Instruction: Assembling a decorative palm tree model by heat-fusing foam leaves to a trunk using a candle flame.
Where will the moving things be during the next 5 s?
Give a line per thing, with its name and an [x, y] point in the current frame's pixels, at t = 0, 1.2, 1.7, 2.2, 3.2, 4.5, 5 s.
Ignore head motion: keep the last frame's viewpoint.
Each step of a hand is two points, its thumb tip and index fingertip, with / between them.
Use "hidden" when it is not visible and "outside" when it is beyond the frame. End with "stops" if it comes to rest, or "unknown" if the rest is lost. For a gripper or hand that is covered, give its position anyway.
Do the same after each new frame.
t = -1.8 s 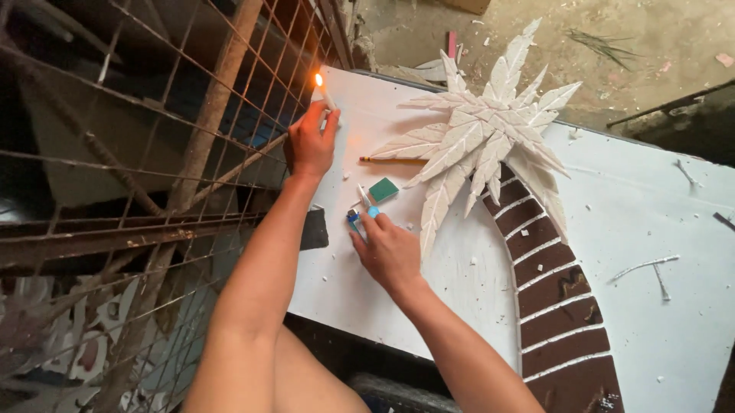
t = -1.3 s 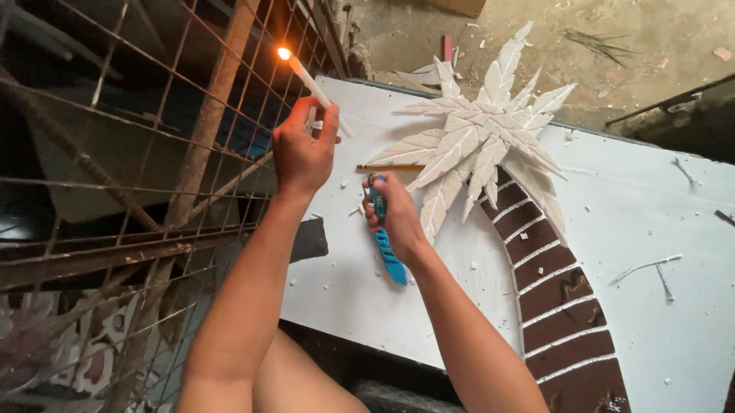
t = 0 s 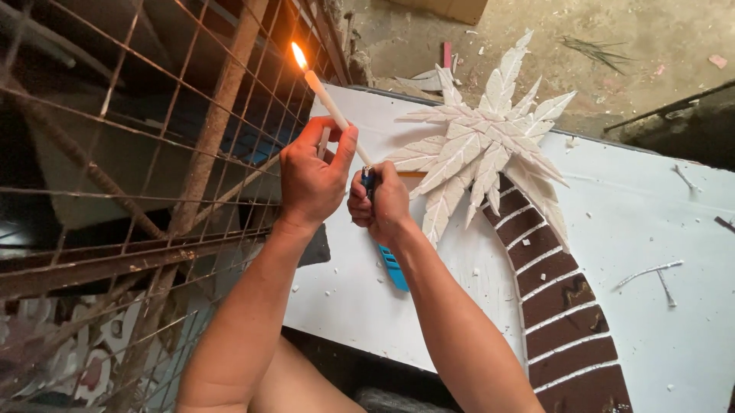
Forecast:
lit white candle: [338, 117] [327, 118] [308, 127] stops
blue lighter: [369, 184] [363, 184] [468, 285] [472, 299] [468, 303] hidden [384, 294]
left hand: [351, 133]/[346, 130] [340, 131]/[335, 129] [314, 134]/[311, 136] [314, 133]/[313, 130] [321, 135]/[313, 129] [402, 230]/[408, 209] [383, 195]/[384, 177]
right hand: [372, 163]/[364, 192] [369, 164]/[354, 190] [454, 278]/[455, 261] [461, 293]/[463, 281] [458, 295]/[457, 287] [459, 282]/[448, 275] [497, 276]/[551, 263]

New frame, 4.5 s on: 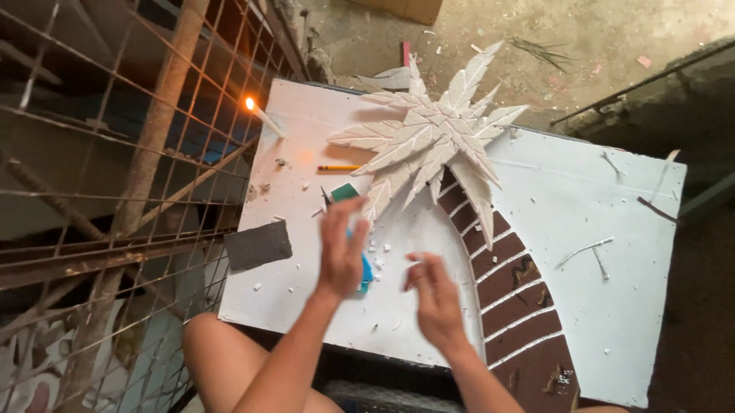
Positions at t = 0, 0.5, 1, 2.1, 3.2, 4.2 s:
brown striped foam trunk: [512, 293] [512, 293] [516, 288] [536, 288] [515, 287] [515, 290]
translucent glue stick: hidden hidden hidden [533, 241] [503, 252] [502, 252]
blue utility knife: [361, 262] [361, 262] [365, 238] [375, 238] stops
yellow pencil: [340, 169] [340, 169] [335, 182] [366, 188] stops
small green block: [345, 194] [335, 199] [326, 204] stops
left hand: [364, 221]/[370, 201] [347, 190]/[349, 172] [397, 159]/[373, 148] [399, 183]/[379, 188] [404, 173]/[379, 171] [398, 169]/[373, 163]
right hand: [421, 269]/[411, 264] [457, 262]/[504, 247] [469, 258]/[503, 250] [482, 251]/[534, 241] [467, 259]/[512, 255] [468, 256]/[512, 256]

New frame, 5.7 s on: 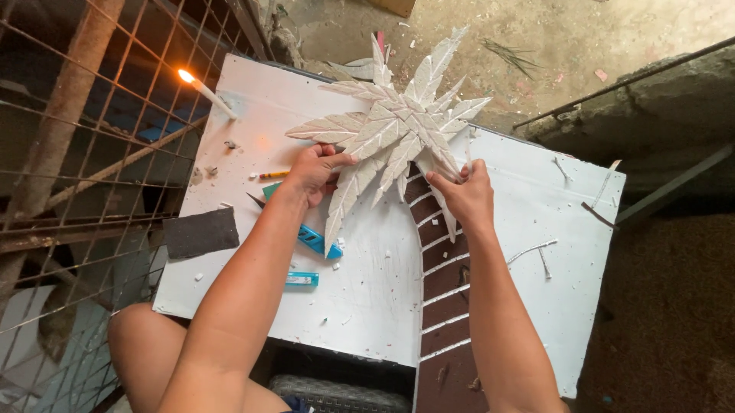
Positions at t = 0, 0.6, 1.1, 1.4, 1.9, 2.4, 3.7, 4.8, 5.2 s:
white foam palm leaf crown: [404, 117] [403, 116] [408, 118] [410, 117] [404, 116] [410, 109] [389, 80] [393, 76] [614, 54]
brown striped foam trunk: [450, 281] [450, 281] [450, 281] [450, 281] [451, 281] [463, 277] [461, 221] [451, 211] [562, 240]
translucent glue stick: [469, 158] [471, 157] [472, 157] [474, 159] [484, 205] [505, 200] [426, 272] [428, 190] hidden
left hand: [357, 161]/[334, 153] [342, 154]/[327, 162] [378, 155]/[372, 130] [403, 162]/[404, 149] [399, 157]/[401, 153] [399, 145]/[403, 135] [376, 182]/[388, 138] [388, 160]/[413, 137] [440, 67]/outside
right hand: [429, 176]/[462, 179] [431, 177]/[464, 179] [430, 177]/[464, 179] [439, 179]/[466, 182] [467, 237]/[475, 225] [479, 228]/[494, 219] [441, 267]/[446, 268] [418, 198]/[444, 200] [700, 106]/[731, 35]

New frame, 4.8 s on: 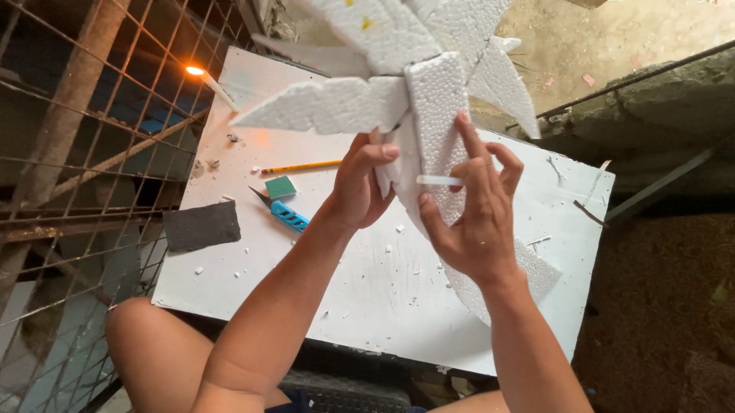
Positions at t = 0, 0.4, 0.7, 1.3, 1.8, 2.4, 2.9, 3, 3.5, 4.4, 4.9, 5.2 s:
white foam palm leaf crown: [408, 69] [616, 54] [579, 27] [419, 118] [422, 124] [419, 123] [418, 123] [418, 121] [416, 81] [417, 120] stops
brown striped foam trunk: [459, 201] [567, 228] [519, 251] [460, 279] [446, 285] [440, 284] [438, 283] [440, 284] [441, 276] [441, 283] [434, 284] [430, 282]
translucent glue stick: [439, 180] hidden hidden hidden [501, 191] [483, 233] [483, 232] [485, 231] [489, 231] [489, 231] [483, 236] [458, 244]
left hand: [399, 151]/[424, 129] [469, 58]/outside [561, 52]/outside [434, 189]/[435, 147] [423, 195]/[431, 158] [414, 182]/[419, 161] [418, 172]/[417, 153] [418, 171]/[413, 146] [414, 130]/[407, 108] [416, 166]/[412, 144] [425, 169]/[411, 139] [424, 155]/[415, 124]
right hand: [428, 188]/[454, 190] [694, 104]/[723, 39] unknown

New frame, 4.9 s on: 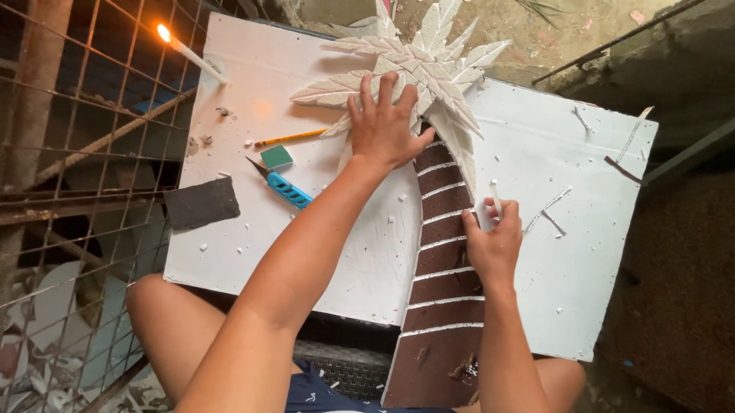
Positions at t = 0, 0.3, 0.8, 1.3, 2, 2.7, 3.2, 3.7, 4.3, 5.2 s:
brown striped foam trunk: [446, 255] [434, 212] stops
translucent glue stick: [496, 201] [467, 211] [440, 205] [440, 218] [440, 223] [424, 83] [207, 33] stops
left hand: [430, 131]/[412, 98] [427, 116]/[416, 81] [432, 105]/[420, 71] [429, 107]/[421, 77] [428, 112]/[420, 77] [424, 96]/[417, 65] [429, 110]/[420, 78] stops
right hand: [468, 212]/[490, 214] [467, 223]/[461, 230] [437, 220]/[439, 206] [439, 227]/[440, 222] [438, 231]/[440, 223] [383, 101]/[400, 101] [221, 42]/[211, 34] [210, 36]/[208, 42] [210, 40]/[206, 34] [210, 33]/[212, 32]

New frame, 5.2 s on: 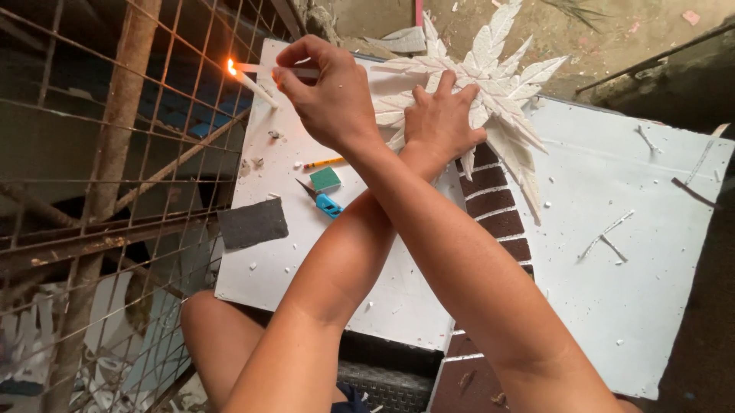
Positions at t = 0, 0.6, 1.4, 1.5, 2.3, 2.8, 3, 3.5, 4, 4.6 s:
translucent glue stick: [273, 70] [272, 74] [512, 178] [520, 220] [484, 150] [478, 150] [480, 166] [466, 171] [470, 183] [476, 197]
left hand: [484, 131]/[473, 97] [483, 131]/[474, 95] [484, 130]/[473, 92] [487, 126]/[473, 85] [487, 116]/[477, 82] [487, 114]/[476, 81] [488, 113]/[476, 80] [488, 112]/[476, 80] [489, 114]/[476, 80] [486, 122]/[475, 86]
right hand: [276, 71]/[278, 69] [280, 78]/[274, 66] [517, 207]/[520, 183] [522, 235]/[526, 218] [484, 159]/[489, 141] [480, 158]/[481, 147] [478, 156]/[474, 151] [463, 161]/[464, 154] [457, 149]/[460, 180] [466, 187]/[460, 195]

